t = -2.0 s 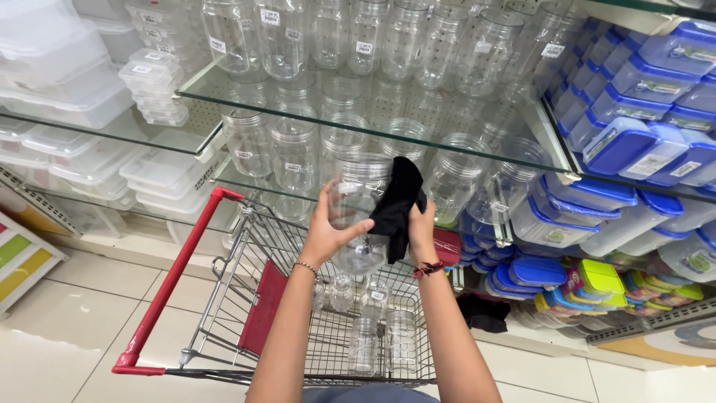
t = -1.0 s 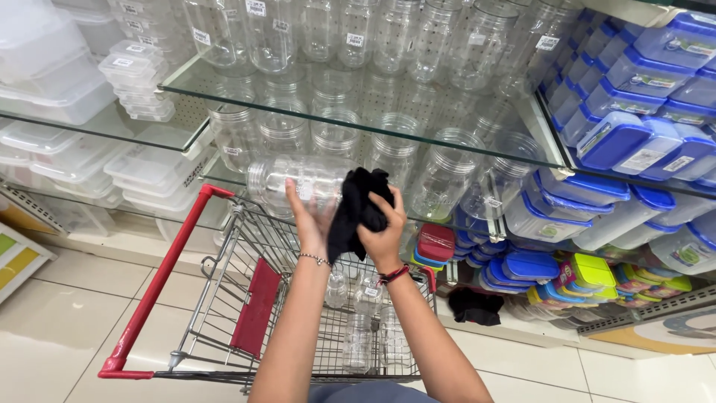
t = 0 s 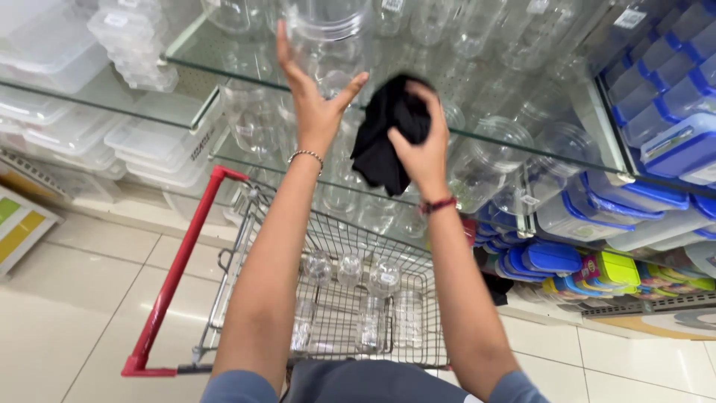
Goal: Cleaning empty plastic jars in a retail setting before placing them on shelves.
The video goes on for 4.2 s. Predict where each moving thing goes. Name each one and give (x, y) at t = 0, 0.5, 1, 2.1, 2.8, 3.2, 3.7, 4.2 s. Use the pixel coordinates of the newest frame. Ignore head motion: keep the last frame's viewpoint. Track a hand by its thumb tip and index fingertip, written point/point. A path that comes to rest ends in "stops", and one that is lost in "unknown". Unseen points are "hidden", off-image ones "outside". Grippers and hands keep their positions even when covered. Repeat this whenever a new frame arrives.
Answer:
black cloth: (389, 132) (375, 98) (371, 98) (396, 315) (397, 312) (399, 312) (390, 258) (327, 279)
large clear plastic jar: (327, 28) outside (348, 34) stops
large clear plastic jar: (407, 319) (407, 319) (407, 319) (400, 288) (400, 296) (393, 280) (360, 286) (313, 290)
left hand: (368, 77)/(274, 26) (364, 43)/outside (357, 112)/(337, 79) (382, 301)/(386, 300) (376, 305)/(392, 322) (371, 288)/(394, 305) (371, 318)/(343, 268) (330, 301)/(305, 256)
right hand: (395, 130)/(408, 98) (370, 72)/(390, 36) (371, 103)/(392, 79) (396, 314)/(420, 300) (395, 313)/(412, 296) (408, 304)/(417, 294) (409, 256)/(421, 242) (313, 280)/(328, 256)

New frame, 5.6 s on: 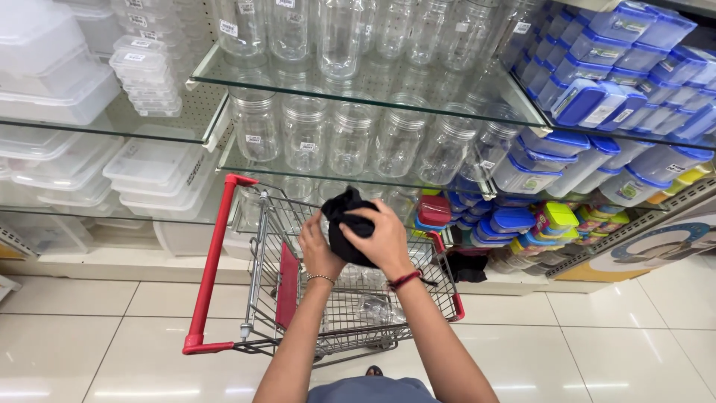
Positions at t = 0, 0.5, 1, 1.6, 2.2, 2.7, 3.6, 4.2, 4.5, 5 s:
black cloth: (349, 224) (349, 217) (360, 210) (362, 214) (383, 218) (396, 244) (375, 237) (359, 224) (378, 211) (371, 228)
large clear plastic jar: (333, 229) (330, 222) (343, 229) (337, 230) (335, 215) (358, 235) (344, 230) (312, 219) (324, 216) (326, 212)
left hand: (346, 238)/(319, 207) (346, 240)/(313, 204) (358, 256)/(336, 209) (352, 257)/(326, 213) (362, 243)/(319, 221) (349, 244)/(341, 213) (350, 222)/(325, 210) (306, 216)/(309, 218) (307, 216)/(323, 218) (317, 211)/(316, 215)
right hand: (344, 226)/(351, 212) (339, 230)/(353, 203) (358, 212)/(363, 187) (355, 212)/(363, 191) (374, 208)/(389, 196) (390, 208)/(380, 218) (367, 223)/(371, 215) (351, 220)/(363, 200) (375, 194)/(387, 180) (369, 205)/(378, 193)

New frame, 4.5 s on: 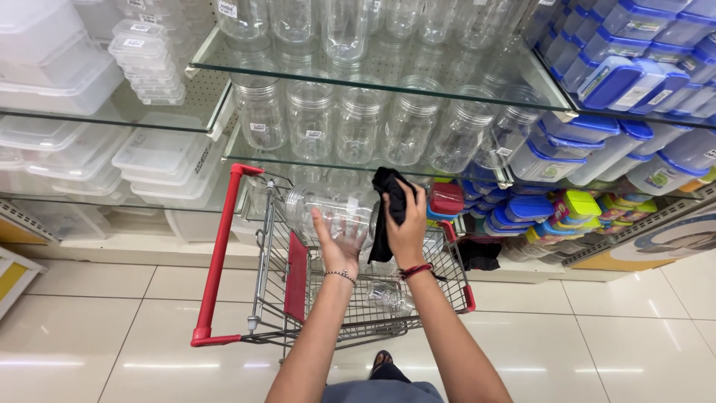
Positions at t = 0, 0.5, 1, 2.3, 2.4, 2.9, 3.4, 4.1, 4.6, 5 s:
black cloth: (387, 210) (380, 220) (385, 273) stops
large clear plastic jar: (346, 27) hidden hidden outside outside outside (251, 11) (248, 5) stops
large clear plastic jar: (330, 217) (332, 211) (352, 201) (416, 23) (419, 24) (414, 29) (323, 36) (313, 31) stops
left hand: (313, 217)/(329, 216) (324, 209)/(323, 212) (364, 202)/(321, 196) (374, 44)/(336, 27) (374, 36)/(324, 15) (379, 52)/(329, 25) (294, 66)/(229, 41) (283, 67)/(216, 34) (283, 63)/(214, 32) (280, 67)/(212, 40)
right hand: (384, 197)/(397, 182) (378, 204)/(387, 191) (374, 233)/(376, 197) (398, 60)/(449, 35) (398, 59)/(447, 37) (398, 64)/(440, 33) (318, 79)/(351, 43) (309, 67)/(347, 26) outside (364, 1)/outside

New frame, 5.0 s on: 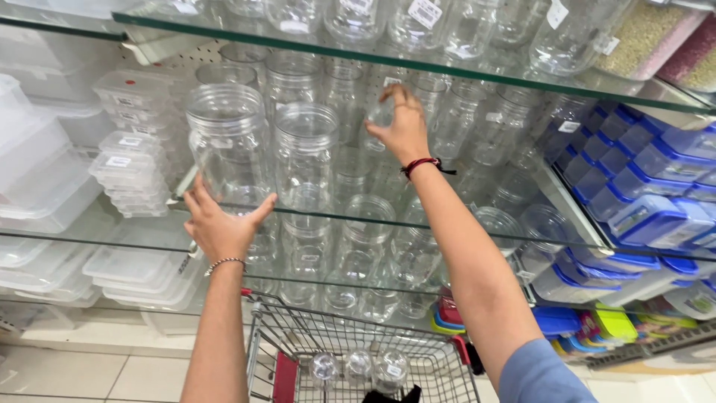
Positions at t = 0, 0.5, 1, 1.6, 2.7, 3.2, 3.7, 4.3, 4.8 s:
large clear plastic jar: (232, 146) (228, 149) (239, 148) (249, 147) (249, 147) (249, 147) (249, 147) (243, 134) (237, 126)
slim clear plastic jar: (386, 114) (474, 162) (484, 159) (484, 159) (490, 160) (555, 174) stops
slim clear plastic jar: (345, 101) (345, 101) (345, 101) (355, 106) (450, 158) (513, 167) stops
slim clear plastic jar: hidden hidden hidden hidden hidden hidden hidden (341, 104) (399, 139)
left hand: (273, 198)/(196, 175) (269, 198)/(194, 175) (282, 198)/(205, 174) (310, 215)/(267, 185) (449, 196)/(416, 159) (491, 199)/(467, 161) (361, 114)/(343, 79) (321, 130)/(287, 119) (315, 129)/(282, 118)
right hand: (369, 124)/(386, 101) (462, 138)/(490, 116) (380, 121)/(400, 95) (344, 114)/(359, 97) (467, 186)/(510, 160) (532, 199)/(586, 189) (368, 123)/(362, 96) (330, 92)/(335, 74) (407, 117)/(416, 107)

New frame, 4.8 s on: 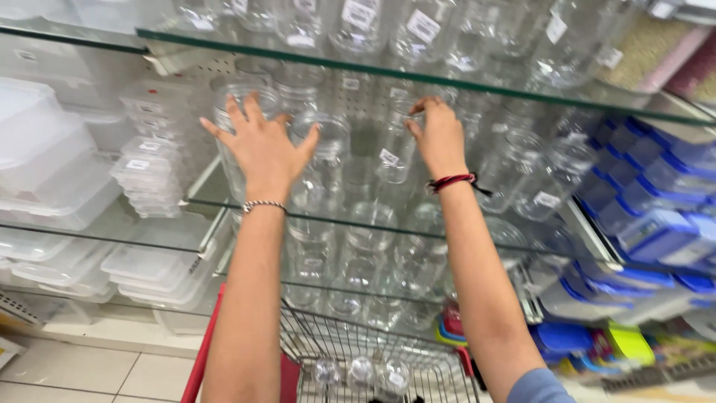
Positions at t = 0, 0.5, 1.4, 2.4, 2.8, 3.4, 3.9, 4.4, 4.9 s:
large clear plastic jar: (244, 129) (249, 144) (249, 155) (247, 153) (310, 150) (331, 135) stops
large clear plastic jar: (319, 162) (319, 162) (319, 162) (319, 162) (380, 137) (374, 114) stops
slim clear plastic jar: (399, 143) (426, 165) (433, 150) (433, 150) (433, 150) (433, 150) (424, 157) (405, 171) (390, 168)
large clear plastic jar: (299, 92) (299, 92) (346, 100) (319, 91) stops
slim clear plastic jar: (429, 120) (429, 120) (429, 120) (429, 120) (429, 120) (429, 120) (429, 120) (429, 120) (445, 124)
left hand: (316, 132)/(286, 122) (273, 163)/(182, 138) (275, 201)/(224, 170) (272, 202)/(218, 171) (329, 197)/(279, 166) (351, 180)/(296, 150) (355, 185)/(294, 148) (358, 188)/(298, 156) (393, 202)/(346, 163)
right hand: (407, 123)/(416, 113) (421, 140)/(436, 122) (334, 97)/(362, 77) (313, 158)/(335, 113) (374, 143)/(387, 104) (371, 121)/(381, 87) (377, 114)/(410, 79) (393, 169)/(412, 129) (438, 108)/(446, 86)

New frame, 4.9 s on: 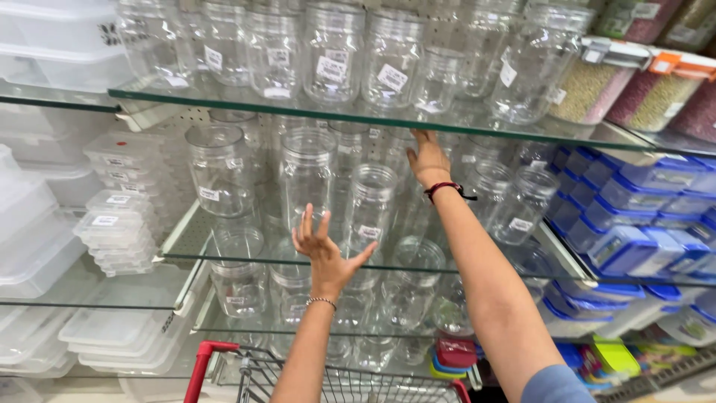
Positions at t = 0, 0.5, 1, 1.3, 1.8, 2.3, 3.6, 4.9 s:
large clear plastic jar: (307, 181) (307, 181) (307, 181) (307, 181) (357, 169) (398, 167) (388, 154) (388, 154)
slim clear plastic jar: (368, 210) (368, 210) (420, 218) (429, 215) stops
slim clear plastic jar: (416, 159) (408, 174) (470, 221) (474, 222) stops
wide clear plastic jar: (479, 157) (479, 157) (479, 157) (479, 157) (480, 148) (459, 153) (487, 170) (271, 178)
left hand: (374, 243)/(323, 209) (382, 247)/(338, 200) (434, 256)/(391, 217) (401, 232)/(340, 203) (364, 213)/(317, 183) (398, 201)/(367, 171) (457, 220)/(437, 172) (293, 212)/(233, 186)
right hand: (408, 145)/(414, 124) (408, 165)/(421, 152) (473, 216)/(484, 200) (480, 218)/(488, 202) (464, 145)/(468, 139) (448, 152)/(453, 142) (491, 197)/(498, 192) (288, 211)/(299, 175)

